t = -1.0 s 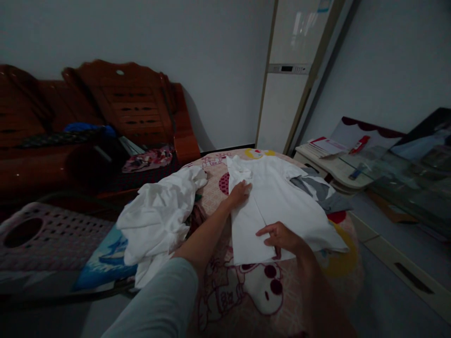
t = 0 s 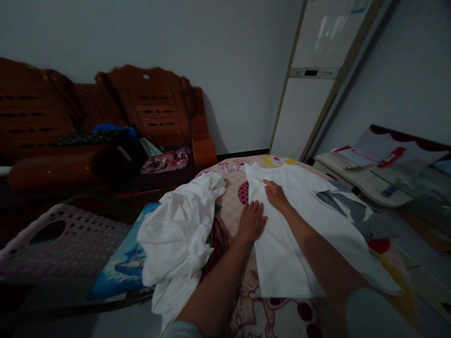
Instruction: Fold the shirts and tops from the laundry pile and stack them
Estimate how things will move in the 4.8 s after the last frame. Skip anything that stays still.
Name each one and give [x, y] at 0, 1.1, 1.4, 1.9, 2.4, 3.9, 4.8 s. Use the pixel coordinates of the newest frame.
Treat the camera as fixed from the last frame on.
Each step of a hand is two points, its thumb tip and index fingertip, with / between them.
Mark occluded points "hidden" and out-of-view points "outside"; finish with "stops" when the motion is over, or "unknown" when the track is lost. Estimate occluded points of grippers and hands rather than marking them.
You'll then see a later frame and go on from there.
white T-shirt: [302, 211] [288, 221] [288, 224] [289, 223] [286, 224] [301, 217] [294, 219]
left hand: [266, 217]/[263, 204] [267, 218]/[263, 205] [266, 218]/[264, 205] [267, 218]/[264, 205] [267, 219]/[264, 205] [264, 215]/[262, 204] [270, 254]/[268, 228]
right hand: [266, 188]/[260, 181] [283, 174]/[281, 175] [265, 179]/[263, 177] [270, 181]/[266, 181] [264, 184]/[262, 183] [271, 249]/[269, 231] [374, 252]/[367, 246]

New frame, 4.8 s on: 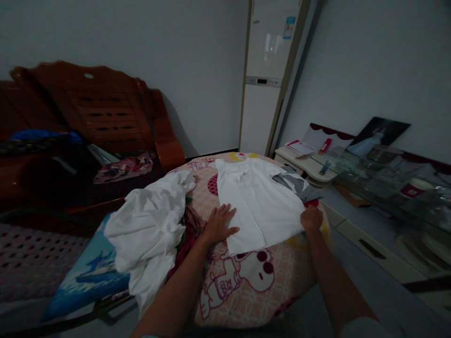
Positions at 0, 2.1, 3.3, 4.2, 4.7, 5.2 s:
white T-shirt: [255, 199] [244, 198] stops
left hand: [238, 229]/[235, 210] [263, 220]/[269, 214] [270, 225]/[273, 225] [271, 232]/[269, 238] stops
right hand: [308, 211]/[306, 209] [237, 168]/[235, 168] [284, 224]/[290, 229] [276, 194]/[275, 200] [261, 177]/[260, 178] unknown

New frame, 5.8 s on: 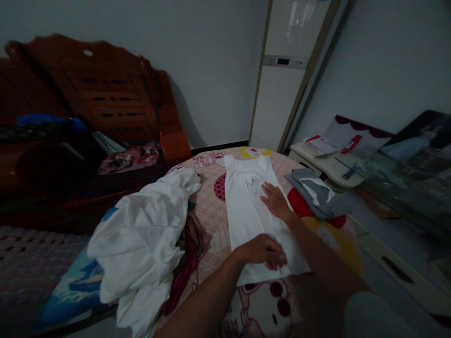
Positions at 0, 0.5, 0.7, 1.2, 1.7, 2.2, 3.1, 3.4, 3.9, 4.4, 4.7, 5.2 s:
white T-shirt: [259, 206] [261, 209] [262, 209] [262, 210] [263, 211] [262, 212] [261, 210] [261, 209] [262, 210] [256, 194] [256, 190] [253, 220]
left hand: [288, 259]/[287, 266] [264, 228]/[260, 237] [234, 229]/[231, 238] [241, 250]/[235, 260] [240, 259]/[229, 269] [249, 244]/[250, 243] [261, 290]/[270, 261] [253, 278]/[266, 265] [245, 274]/[261, 265] [236, 212]/[242, 198] [241, 226]/[249, 216] [228, 274]/[244, 267]
right hand: [263, 198]/[261, 189] [293, 236]/[288, 236] [281, 250]/[278, 253] [271, 255]/[278, 262] [266, 261]/[274, 266] [316, 242]/[310, 240] [308, 270]/[292, 257] [304, 266]/[288, 254] [316, 255]/[304, 251] [289, 204]/[279, 193] [281, 219]/[272, 213] [286, 257]/[279, 255]

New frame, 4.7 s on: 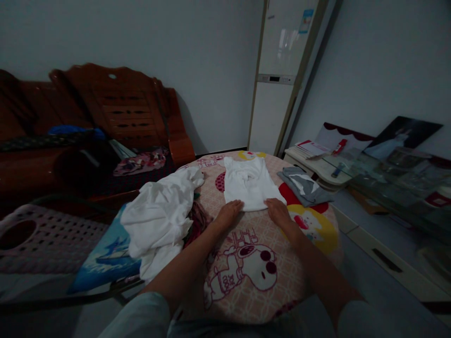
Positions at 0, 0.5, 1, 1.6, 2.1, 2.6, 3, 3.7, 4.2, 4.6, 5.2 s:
white T-shirt: [250, 184] [247, 207] [250, 222] [244, 225] stops
left hand: [237, 214]/[244, 206] [226, 247]/[239, 243] [232, 216]/[237, 217] [231, 198]/[235, 196] [229, 199]/[234, 197] [215, 192]/[217, 187] [216, 190]/[218, 186] [227, 180]/[226, 179] [220, 177]/[218, 178] [220, 179]/[219, 179] [216, 180]/[219, 179]
right hand: [271, 208]/[264, 204] [275, 237]/[270, 236] [266, 227]/[266, 234] [250, 191]/[247, 187] [262, 184]/[259, 178] [250, 187]/[250, 188] [258, 189]/[257, 189] [261, 193]/[258, 193] [256, 190]/[254, 189] stops

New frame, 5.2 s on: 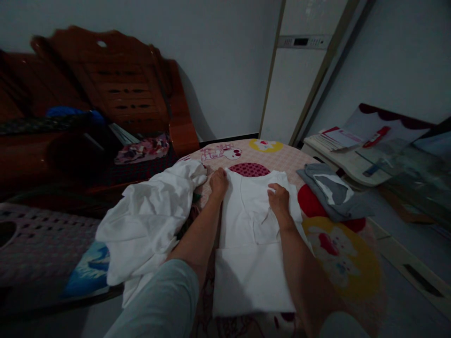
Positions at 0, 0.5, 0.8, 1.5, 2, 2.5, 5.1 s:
left hand: [221, 176]/[225, 175] [234, 182]/[237, 175] [243, 194]/[250, 186] [231, 191]/[230, 182] [225, 179]/[222, 179] [221, 178]/[220, 176] [256, 182]/[252, 178]
right hand: [270, 190]/[266, 186] [272, 190]/[270, 184] [279, 187]/[277, 183] [262, 198]/[258, 197] [271, 190]/[268, 190] [276, 189]/[272, 189] [294, 180]/[292, 180]

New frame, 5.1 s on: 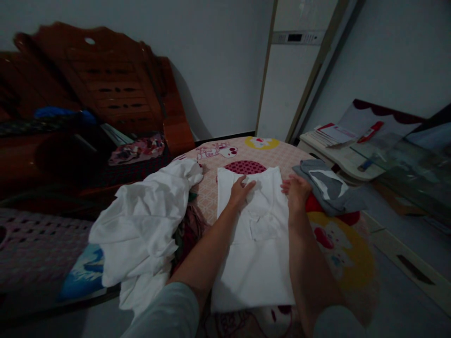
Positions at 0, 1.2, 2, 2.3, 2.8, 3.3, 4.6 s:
left hand: [252, 179]/[248, 176] [243, 183]/[246, 185] [242, 186]/[243, 185] [239, 184]/[240, 182] [260, 212]/[262, 209] [258, 220]/[257, 221] [240, 230]/[244, 227]
right hand: [289, 177]/[287, 176] [282, 170]/[276, 166] [276, 169]/[276, 164] [264, 182]/[264, 175] [259, 184]/[263, 173] [261, 183]/[263, 174] [295, 228]/[294, 230]

